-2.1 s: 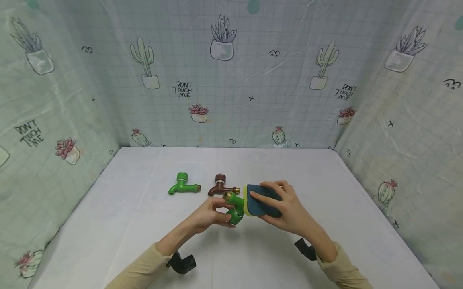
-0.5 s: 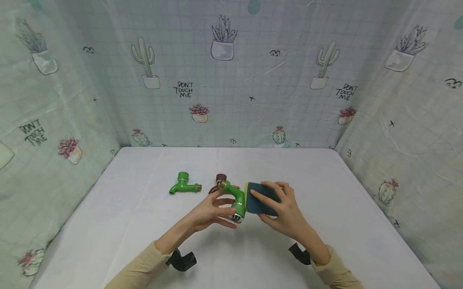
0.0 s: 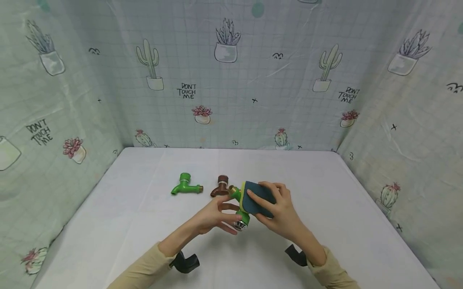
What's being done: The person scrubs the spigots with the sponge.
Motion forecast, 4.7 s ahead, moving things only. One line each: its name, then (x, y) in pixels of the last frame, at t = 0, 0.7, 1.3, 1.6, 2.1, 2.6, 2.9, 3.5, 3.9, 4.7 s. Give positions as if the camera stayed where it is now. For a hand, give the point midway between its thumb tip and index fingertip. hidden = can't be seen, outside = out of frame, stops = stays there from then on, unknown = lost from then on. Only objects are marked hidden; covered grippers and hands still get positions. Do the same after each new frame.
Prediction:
green spigot: (242, 212) (241, 216) (241, 220) (242, 224) (240, 217) (236, 208) (235, 203) (234, 207) stops
blue and yellow sponge: (258, 198) (255, 199) (258, 203) (257, 203) (262, 199) (273, 195) (263, 205) (259, 201) (261, 197) (261, 202)
left hand: (239, 206) (235, 195) (238, 212) (238, 217) (238, 211) (234, 202) (232, 196) (234, 202) (237, 204) (236, 205)
right hand: (249, 204) (246, 208) (251, 212) (251, 212) (256, 210) (264, 203) (254, 215) (250, 211) (252, 205) (252, 213)

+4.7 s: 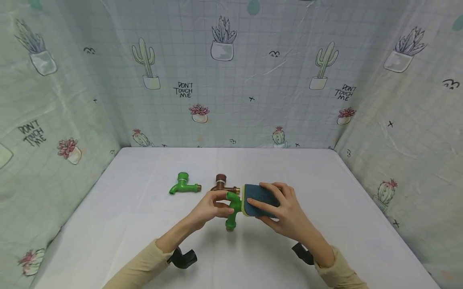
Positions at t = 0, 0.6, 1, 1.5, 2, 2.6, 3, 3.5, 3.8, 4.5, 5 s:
blue and yellow sponge: (260, 201) (258, 204) (257, 202) (255, 206) (252, 207) (255, 210) (258, 206) (258, 200) (258, 198) (259, 211) (260, 207)
left hand: (235, 205) (238, 208) (239, 200) (238, 198) (230, 195) (230, 188) (236, 196) (235, 202) (235, 201) (230, 194) (233, 198)
right hand: (251, 212) (248, 214) (246, 212) (244, 216) (241, 218) (246, 221) (248, 217) (250, 211) (250, 209) (251, 223) (251, 216)

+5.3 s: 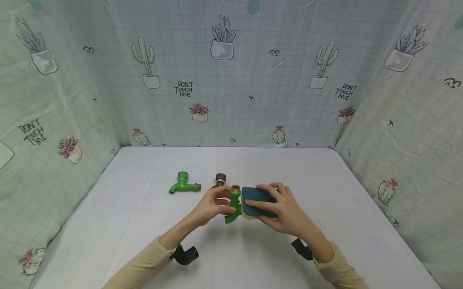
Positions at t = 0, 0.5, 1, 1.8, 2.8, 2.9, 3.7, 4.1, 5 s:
green spigot: (235, 206) (237, 208) (237, 203) (238, 206) (241, 222) (241, 222) (243, 216) (245, 216) (245, 212)
blue and yellow sponge: (259, 203) (263, 198) (266, 197) (265, 199) (261, 203) (260, 204) (261, 193) stops
right hand: (251, 212) (254, 207) (258, 206) (256, 209) (253, 214) (252, 214) (253, 201) stops

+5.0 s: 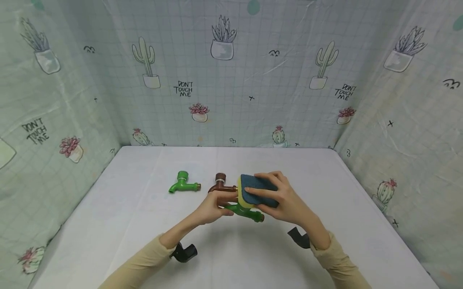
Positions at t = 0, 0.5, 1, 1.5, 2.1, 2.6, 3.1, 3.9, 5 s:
green spigot: (244, 211) (241, 212) (244, 213) (222, 202) (182, 204) (179, 206) (181, 203) (179, 203) (188, 204)
blue and yellow sponge: (258, 191) (262, 191) (259, 187) (273, 189) (286, 197) (291, 200) (289, 201) (287, 202) (284, 203)
left hand: (237, 204) (236, 206) (237, 208) (214, 198) (173, 202) (172, 203) (173, 201) (166, 201) (174, 185)
right hand: (249, 200) (254, 201) (252, 195) (264, 196) (278, 203) (284, 206) (283, 207) (281, 207) (277, 209)

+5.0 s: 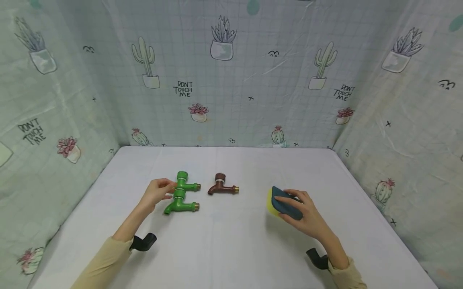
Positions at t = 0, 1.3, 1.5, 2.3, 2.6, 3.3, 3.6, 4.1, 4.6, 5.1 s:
brown spigot: (220, 186) (220, 186) (220, 186) hidden hidden (228, 175) (235, 182) (240, 199) (239, 202) (237, 202)
blue and yellow sponge: (284, 203) (281, 204) (281, 204) (280, 205) (280, 206) (269, 197) (262, 193) (261, 193) (259, 195) (257, 194)
left hand: (174, 186) (221, 192) (224, 190) (227, 188) (226, 181) (228, 177) (231, 182) (238, 182) (238, 187) (233, 184)
right hand: (277, 209) (274, 210) (274, 210) (273, 211) (273, 211) (262, 204) (256, 200) (252, 200) (250, 201) (248, 202)

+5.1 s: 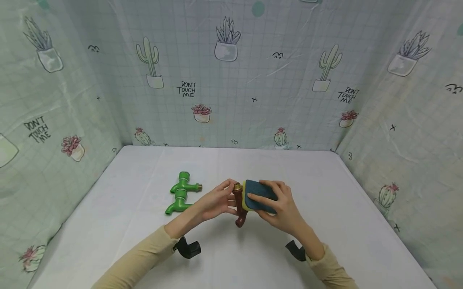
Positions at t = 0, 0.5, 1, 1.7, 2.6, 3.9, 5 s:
brown spigot: (240, 206) (240, 210) (242, 203) (231, 208) (241, 201) (237, 200) (240, 204)
blue and yellow sponge: (259, 197) (260, 198) (265, 196) (252, 203) (267, 198) (258, 197) (268, 198)
left hand: (235, 186) (232, 189) (228, 185) (233, 196) stops
right hand: (250, 204) (251, 205) (256, 203) (243, 214) (259, 208) (249, 208) (257, 207)

